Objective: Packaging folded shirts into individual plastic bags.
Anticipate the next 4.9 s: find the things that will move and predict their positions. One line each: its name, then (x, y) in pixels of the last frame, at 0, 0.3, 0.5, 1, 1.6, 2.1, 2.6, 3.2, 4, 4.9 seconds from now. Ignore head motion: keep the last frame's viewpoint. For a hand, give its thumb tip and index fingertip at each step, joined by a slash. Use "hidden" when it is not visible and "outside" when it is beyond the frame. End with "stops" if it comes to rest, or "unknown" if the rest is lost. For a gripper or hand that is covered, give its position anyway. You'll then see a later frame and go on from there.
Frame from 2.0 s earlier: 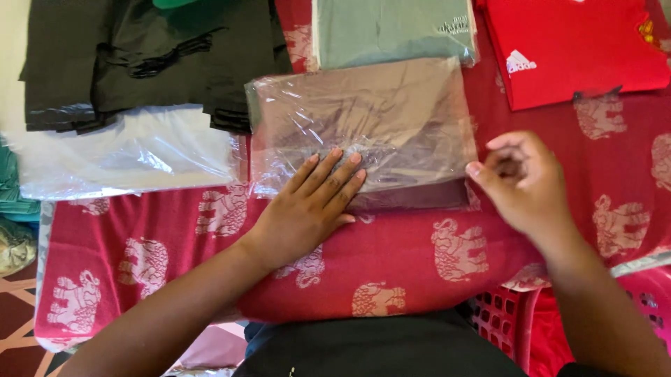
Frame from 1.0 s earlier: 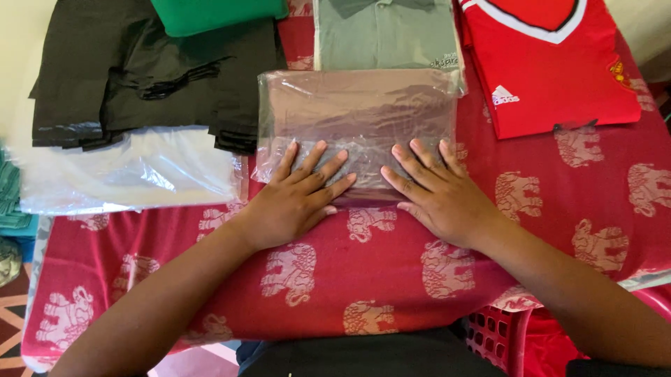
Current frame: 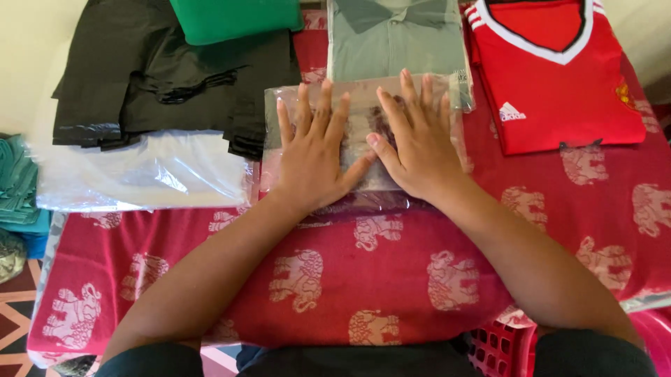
left hand: (369, 154)/(342, 93) (356, 137)/(335, 92) stops

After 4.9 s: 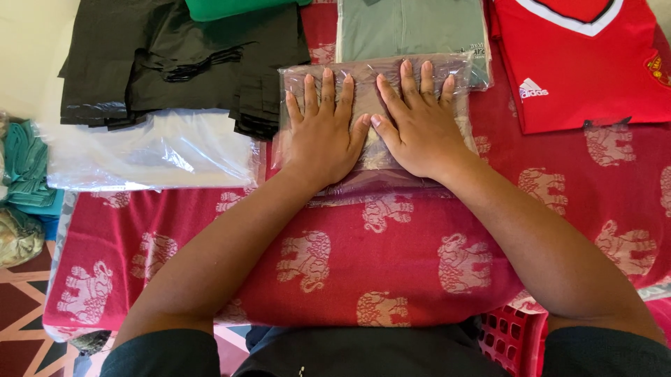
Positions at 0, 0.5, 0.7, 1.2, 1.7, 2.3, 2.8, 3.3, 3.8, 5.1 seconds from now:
green tape dispenser: (245, 5) (245, 5) (245, 5) (245, 5) (245, 5) (245, 5) (245, 5) outside stops
left hand: (367, 117)/(346, 78) (366, 117)/(345, 79) (367, 117)/(346, 80) (354, 112)/(329, 71) (363, 168)/(357, 119) (362, 213)/(372, 165) (355, 214)/(373, 173) (360, 211)/(376, 172) (356, 206)/(374, 170) (358, 207)/(375, 166)
right hand: (376, 117)/(384, 77) (376, 117)/(383, 78) (376, 117)/(383, 78) (385, 114)/(397, 66) (379, 137)/(389, 134) (442, 206)/(428, 164) (397, 129)/(398, 97) outside outside outside

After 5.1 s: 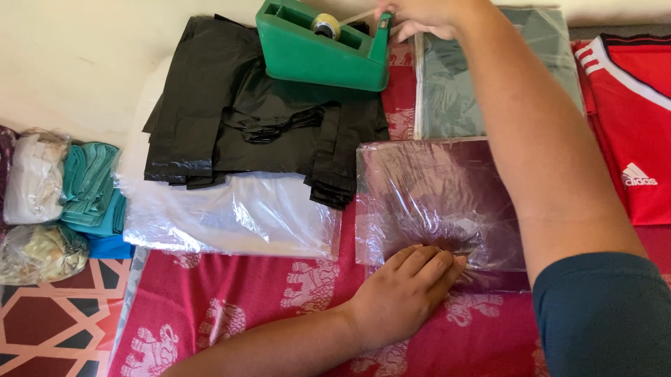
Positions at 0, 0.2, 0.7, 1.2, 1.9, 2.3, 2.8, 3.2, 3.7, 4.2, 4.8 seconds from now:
maroon shirt in clear bag: (453, 216) (453, 216) (453, 216) (453, 216) (453, 216) (453, 216) (453, 216) (453, 216) (453, 216) (472, 210) (465, 212)
green tape dispenser: (323, 48) (321, 48) (320, 48) (322, 50) (347, 83) stops
piece of clear tape: hidden hidden (389, 23) (400, 42) (506, 154) (464, 255) (466, 248) (463, 246) (463, 268) hidden hidden
left hand: (439, 296)/(462, 255) (438, 294)/(462, 255) (435, 294)/(461, 253) (439, 290)/(463, 251) (438, 289)/(451, 259) (449, 298)/(455, 273) (453, 316)/(453, 262) (448, 316)/(459, 272) (445, 312)/(450, 275) (404, 294)/(407, 254) (389, 278)/(388, 257)
right hand: (393, 16)/(373, 20) (389, 11)/(387, 28) (392, 29)/(394, 35) (403, 53)/(414, 45) (532, 177)/(485, 120) (488, 283)/(449, 228) (490, 279)/(449, 208) (488, 277)/(448, 207) (486, 269)/(486, 202) (547, 301)/(550, 269) (573, 270)/(563, 255)

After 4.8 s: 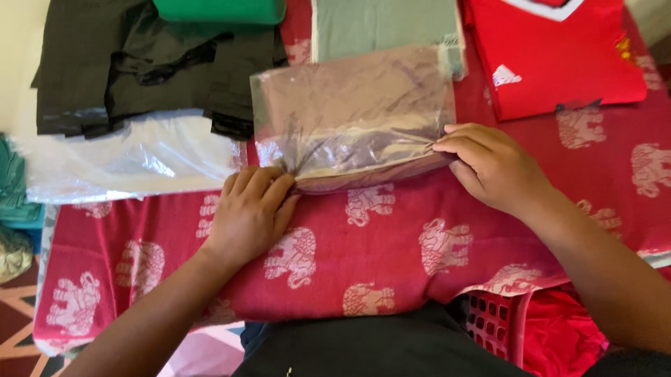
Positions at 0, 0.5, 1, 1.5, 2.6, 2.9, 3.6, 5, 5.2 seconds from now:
maroon shirt in clear bag: (354, 119) (415, 42) (387, 7) (383, 3) (389, 6) (388, 9) (394, 11) stops
left hand: (296, 193)/(292, 174) (279, 72)/(288, 74) (318, 42)/(335, 62) (342, 50)/(321, 28) (340, 29)/(309, 5) (308, 82)/(298, 86) (188, 137)/(182, 129) (165, 115)/(162, 115) (144, 111)/(150, 124)

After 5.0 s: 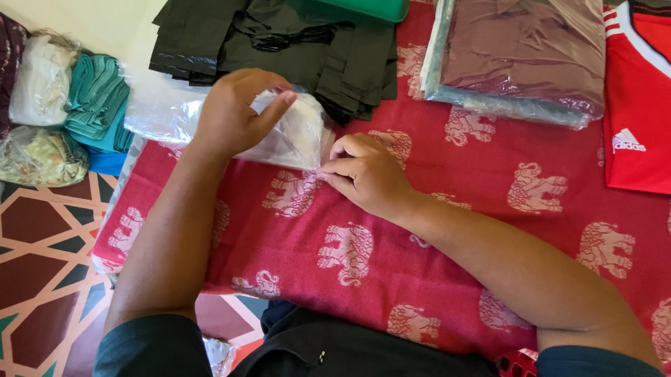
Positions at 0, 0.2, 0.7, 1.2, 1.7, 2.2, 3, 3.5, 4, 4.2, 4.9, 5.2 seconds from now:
empty clear plastic bag: (236, 124) (245, 124) (263, 153) (250, 214) (269, 195) (275, 188) (307, 229) (304, 227) (431, 246) (466, 243) (447, 224) (436, 216)
left hand: (287, 94)/(283, 92) (273, 86)/(270, 97) (271, 133)/(297, 133) (257, 191)/(293, 189) (290, 175)/(308, 119) (292, 157)/(305, 113) (287, 176)/(259, 102) (222, 202)/(202, 200) (330, 187)/(331, 177) (345, 180)/(364, 166) (259, 154)/(285, 141) (235, 112)/(249, 113)
right hand: (326, 175)/(325, 173) (327, 174)/(325, 171) (331, 174)/(330, 172) (325, 182)/(321, 173) (316, 190)/(320, 189) (324, 210)/(323, 211) (376, 189)/(375, 186) (404, 155)/(401, 144) (570, 254)/(563, 250) (612, 290)/(606, 275) (543, 188)/(555, 159) (578, 209)/(578, 202)

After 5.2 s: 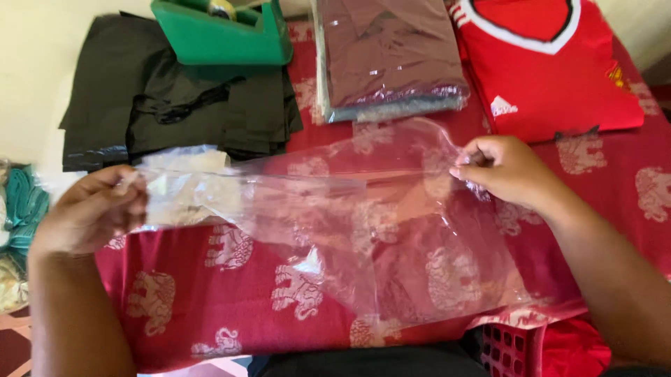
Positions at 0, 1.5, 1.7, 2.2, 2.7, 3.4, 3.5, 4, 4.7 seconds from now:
empty clear plastic bag: (351, 218) (354, 202) (351, 206) (358, 202) (350, 208) (335, 210) stops
left hand: (127, 185)/(143, 182) (170, 144)/(160, 128) (170, 142)/(159, 123) (182, 176)/(186, 198) (181, 240)/(204, 201) (177, 205)/(142, 176) (207, 200)/(183, 165) (294, 211)/(277, 163) (293, 213)/(278, 166)
right hand: (459, 172)/(458, 167) (475, 146)/(470, 151) (472, 152)/(468, 151) (477, 147)/(472, 150) (481, 159)/(471, 140) (477, 162)/(472, 144) (476, 160)/(473, 147) (508, 134)/(517, 133) (556, 147)/(566, 101)

